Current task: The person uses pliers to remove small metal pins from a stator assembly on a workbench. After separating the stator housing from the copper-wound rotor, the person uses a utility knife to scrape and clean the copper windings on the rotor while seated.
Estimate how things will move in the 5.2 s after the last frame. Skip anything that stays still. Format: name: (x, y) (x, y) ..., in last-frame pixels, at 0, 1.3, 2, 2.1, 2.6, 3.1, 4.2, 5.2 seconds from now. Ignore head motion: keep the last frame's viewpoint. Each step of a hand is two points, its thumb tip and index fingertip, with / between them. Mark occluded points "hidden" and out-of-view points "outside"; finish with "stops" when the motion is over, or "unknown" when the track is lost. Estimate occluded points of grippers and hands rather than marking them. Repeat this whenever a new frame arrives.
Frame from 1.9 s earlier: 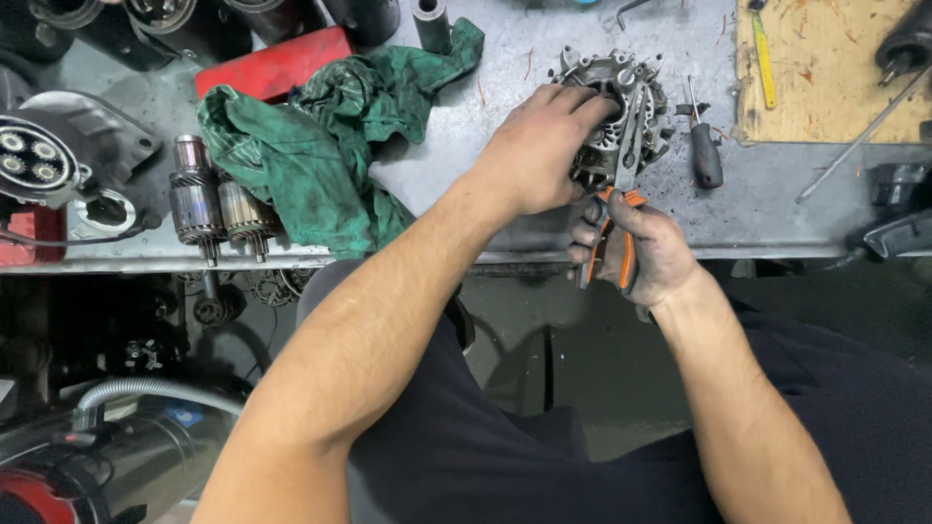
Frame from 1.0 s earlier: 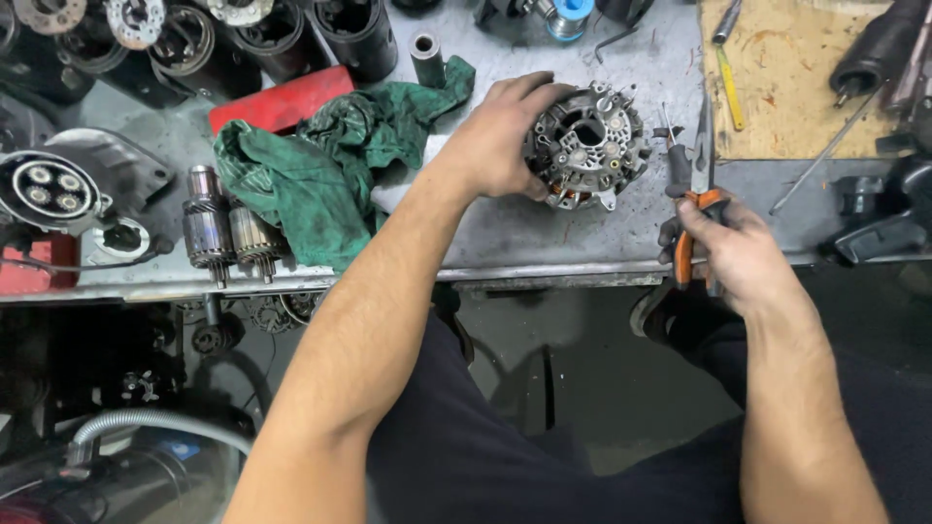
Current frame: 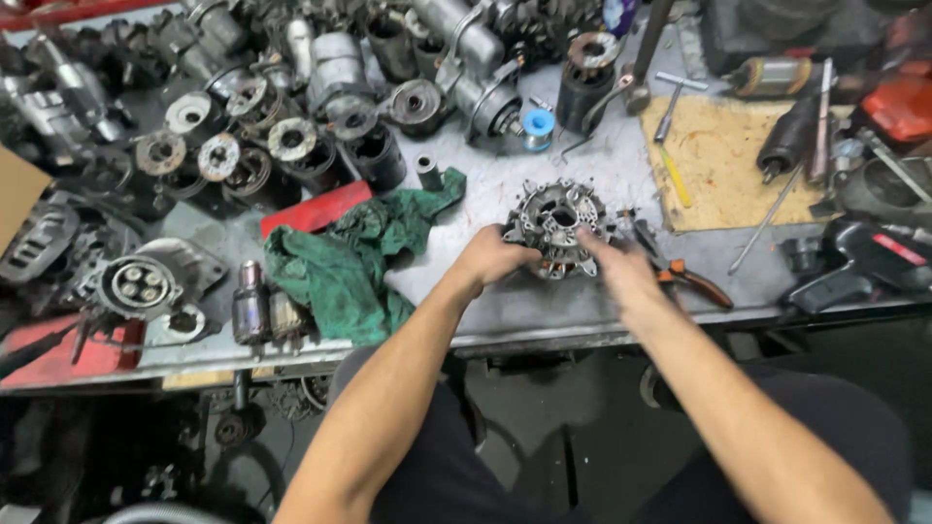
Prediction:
grey metal alternator housing: (561, 226) (627, 243) (663, 201) (661, 200) (660, 207) (667, 209) (640, 217) (603, 243)
copper-wound stator ring: (556, 266) (616, 288) (644, 248) (640, 247) (642, 257) (647, 260) (623, 276) (594, 297)
left hand: (556, 262)/(526, 244) (553, 224)/(593, 238) (586, 200)/(619, 202) (581, 201)/(617, 206) (572, 205)/(617, 198) (583, 212)/(621, 210) (542, 206)/(606, 207) (523, 255)/(552, 253)
right hand: (581, 233)/(608, 244) (690, 225)/(655, 219) (737, 229)/(691, 213) (737, 232)/(690, 211) (745, 250)/(698, 205) (749, 261)/(696, 207) (725, 248)/(682, 217) (691, 252)/(633, 230)

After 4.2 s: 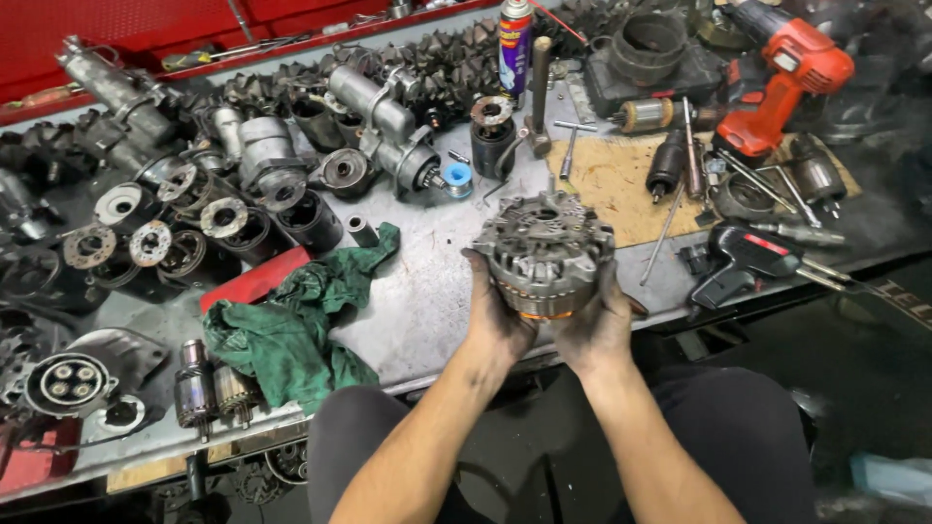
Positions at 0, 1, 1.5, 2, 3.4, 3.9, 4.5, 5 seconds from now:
grey metal alternator housing: (543, 243) (519, 270) (505, 268) (503, 280) (397, 249) (425, 280) (415, 287) (415, 287)
copper-wound stator ring: (545, 297) (524, 320) (529, 318) (527, 330) (545, 296) (548, 289) (566, 277) (570, 272)
left hand: (464, 244)/(523, 239) (456, 291)/(485, 286) (510, 324)/(474, 259) (475, 323)/(474, 265) (332, 258)/(347, 253) (377, 279)/(377, 284) (500, 269)/(505, 260) (499, 258)/(510, 260)
right hand: (617, 260)/(583, 239) (590, 267)/(545, 255) (578, 263)/(545, 256) (562, 261)/(530, 263) (607, 250)/(575, 255) (624, 259)/(570, 245) (647, 257)/(596, 225) (655, 254)/(598, 226)

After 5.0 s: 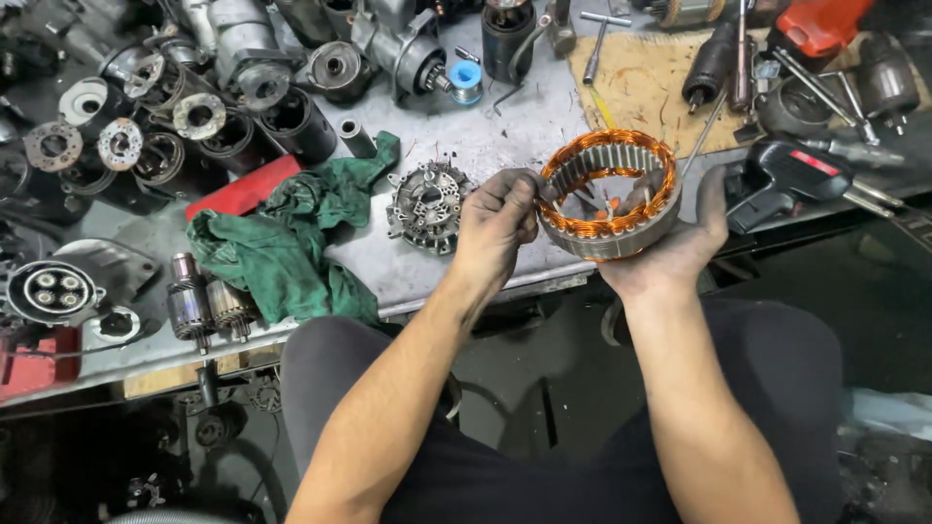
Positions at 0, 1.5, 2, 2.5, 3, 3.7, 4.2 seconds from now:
copper-wound stator ring: (609, 194) (602, 207) (609, 207) (603, 212) (599, 215) (585, 230) (596, 220)
left hand: (526, 175)/(538, 179) (538, 196)/(548, 198) (572, 239)/(559, 197) (558, 244)/(562, 224) (562, 233)/(556, 179) (564, 254)/(563, 218) (581, 244)/(579, 222)
right hand: (720, 173)/(648, 139) (690, 164)/(644, 138) (696, 169)/(639, 157) (687, 170)/(646, 173) (688, 167)/(642, 154) (650, 161)/(608, 175) (684, 162)/(622, 163)

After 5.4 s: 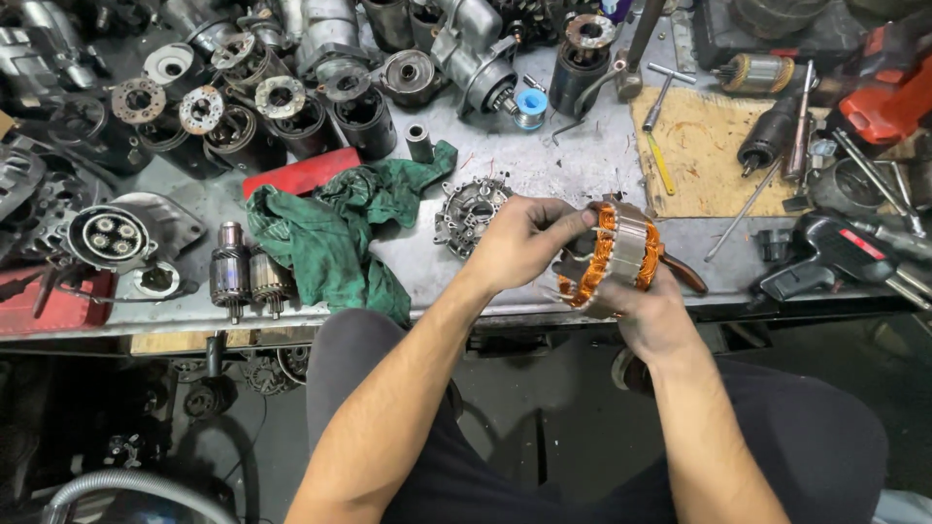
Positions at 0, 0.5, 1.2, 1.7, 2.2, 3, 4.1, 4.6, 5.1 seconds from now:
copper-wound stator ring: (612, 259) (615, 257) (613, 267) (604, 270) (593, 281) (598, 282) (613, 271) (605, 271) (604, 271)
left hand: (590, 219)/(585, 244) (592, 242)/(582, 256) (579, 254)/(572, 270) (594, 245)/(592, 262) (585, 273)/(579, 252) (577, 261)/(571, 248) (584, 262)/(582, 254) (583, 258)/(580, 253) (584, 284)/(585, 271)
right hand: (583, 292)/(587, 256) (605, 264)/(614, 242) (600, 266)/(617, 250) (617, 255)/(613, 260) (608, 263)/(607, 252) (619, 262)/(613, 251) (603, 262)/(617, 243) (590, 252)/(600, 249) (636, 232)/(637, 243)

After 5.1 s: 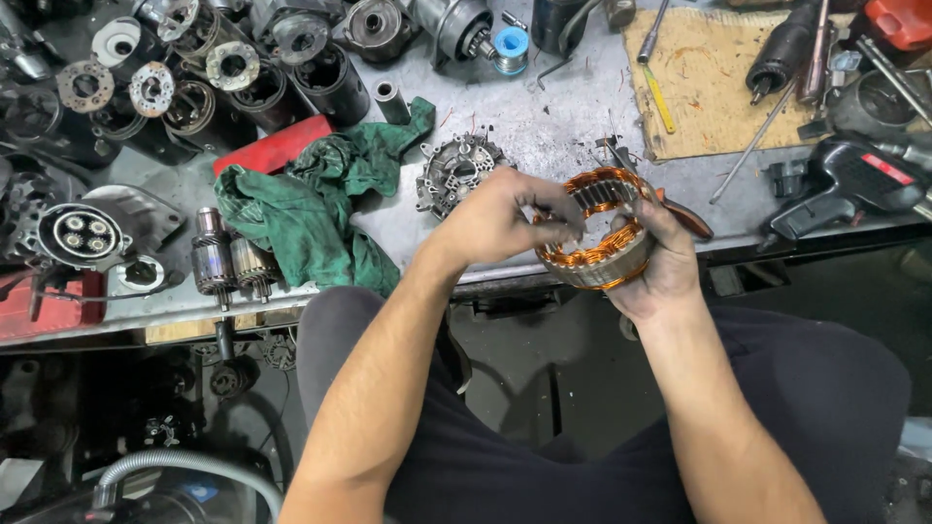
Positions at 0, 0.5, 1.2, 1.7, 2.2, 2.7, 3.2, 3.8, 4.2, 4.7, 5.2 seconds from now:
copper-wound stator ring: (596, 229) (624, 225) (562, 195) (578, 191) (614, 196) (623, 188) (576, 141) (862, 346) (878, 415) (852, 464) (806, 398)
yellow utility knife: (658, 99) (658, 99) (658, 99) (658, 84) (785, 64) (768, 197) (763, 99) outside outside outside outside
left hand: (576, 244)/(577, 229) (568, 142)/(589, 197) (603, 143)/(569, 160) (621, 157)/(557, 180) (655, 183)/(627, 181) (662, 172)/(623, 160) (616, 126)/(580, 111) (897, 359)/(897, 319) (878, 512)/(818, 476) (880, 443)/(830, 425) (813, 356)/(822, 344)
right hand: (629, 183)/(631, 194) (754, 225)/(683, 229) (683, 125)/(689, 115) (688, 132)/(698, 127) (772, 141)/(760, 130) (716, 208)/(703, 210) (754, 137)/(746, 127) (845, 418)/outside (880, 512)/outside (805, 498)/(901, 423) outside

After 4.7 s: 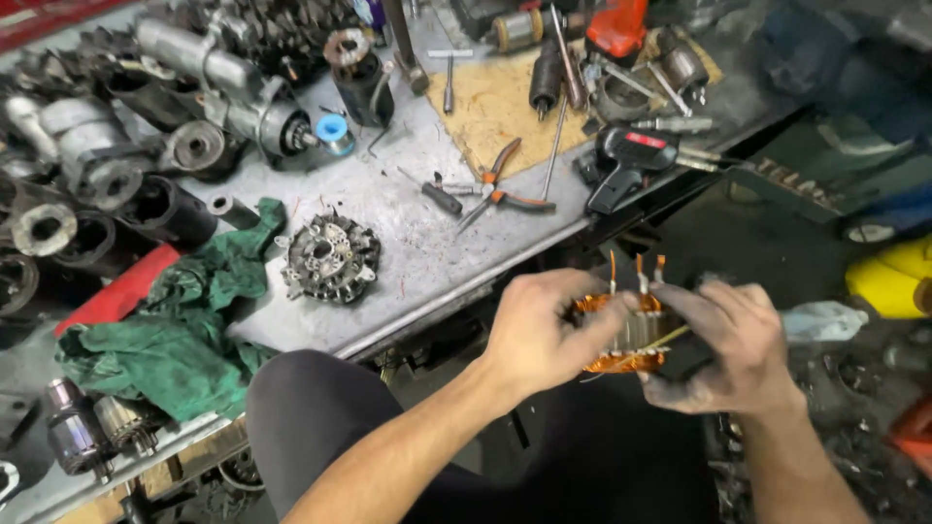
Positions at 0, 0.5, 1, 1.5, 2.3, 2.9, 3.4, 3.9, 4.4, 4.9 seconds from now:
copper-wound stator ring: (620, 330) (588, 301) (611, 305) (616, 313) (627, 326) (616, 331) (613, 333) (618, 341) (588, 339) (579, 331)
yellow utility knife: (663, 342) (708, 233) (695, 240) (680, 249) (686, 293) (694, 254) (676, 305) (661, 276) (648, 247) hidden
left hand: (621, 306)/(603, 311) (574, 268)/(585, 258) (589, 272)/(601, 265) (610, 291)/(604, 289) (638, 305)/(621, 318) (624, 303)/(626, 299) (627, 314)/(625, 310) (618, 312)/(612, 319) (582, 301)/(589, 294) (573, 298)/(580, 283)
right hand: (645, 376)/(664, 289) (698, 291)/(698, 252) (704, 286)/(692, 253) (716, 272)/(704, 247) (706, 295)/(753, 312) (732, 272)/(765, 292) (704, 306)/(751, 321) (733, 301)/(732, 304) (680, 247)/(719, 285) (636, 267)/(686, 285)

